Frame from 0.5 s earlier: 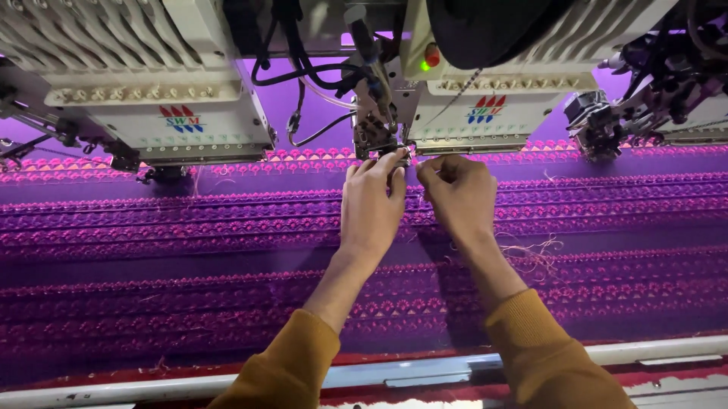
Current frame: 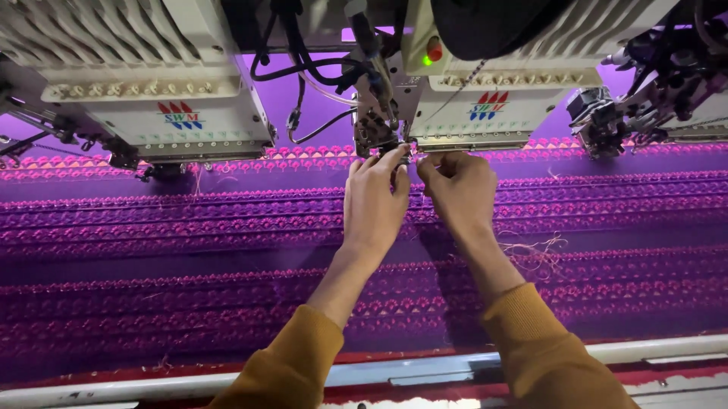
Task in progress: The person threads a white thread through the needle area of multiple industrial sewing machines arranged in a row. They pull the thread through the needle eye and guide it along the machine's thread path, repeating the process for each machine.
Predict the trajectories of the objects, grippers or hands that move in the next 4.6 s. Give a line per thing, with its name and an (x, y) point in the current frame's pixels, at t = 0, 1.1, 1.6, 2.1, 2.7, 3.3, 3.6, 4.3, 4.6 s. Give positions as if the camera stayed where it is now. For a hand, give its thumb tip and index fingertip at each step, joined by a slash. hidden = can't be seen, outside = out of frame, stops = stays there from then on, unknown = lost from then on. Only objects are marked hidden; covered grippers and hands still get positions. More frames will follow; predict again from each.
left hand: (404, 168)/(411, 143) (408, 176)/(408, 149) (408, 179)/(407, 147) (407, 175)/(408, 148) (403, 174)/(407, 146) (408, 191)/(410, 157) (407, 196)/(412, 158) (401, 176)/(402, 155) (400, 171)/(405, 159)

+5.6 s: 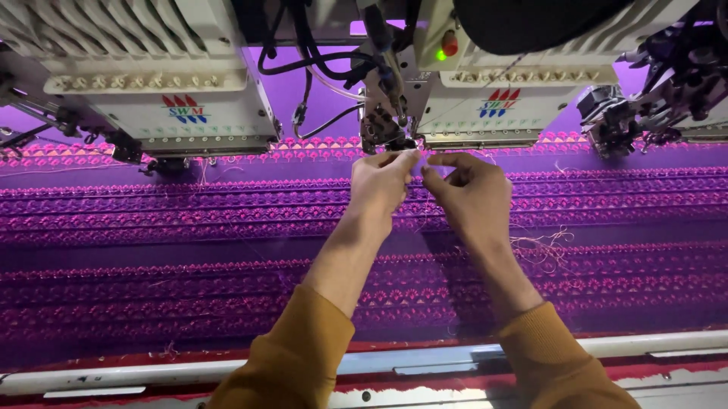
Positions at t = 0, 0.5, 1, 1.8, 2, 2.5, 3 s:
left hand: (415, 152)/(416, 159) (423, 153)/(420, 155) (407, 157)/(408, 153) (410, 161)/(415, 152) (418, 166)/(422, 146) (415, 171)/(416, 147) (419, 159)/(419, 156)
right hand: (423, 173)/(429, 165) (429, 166)/(428, 167) (428, 164)/(428, 167) (427, 163)/(426, 166) (432, 164)/(432, 166) stops

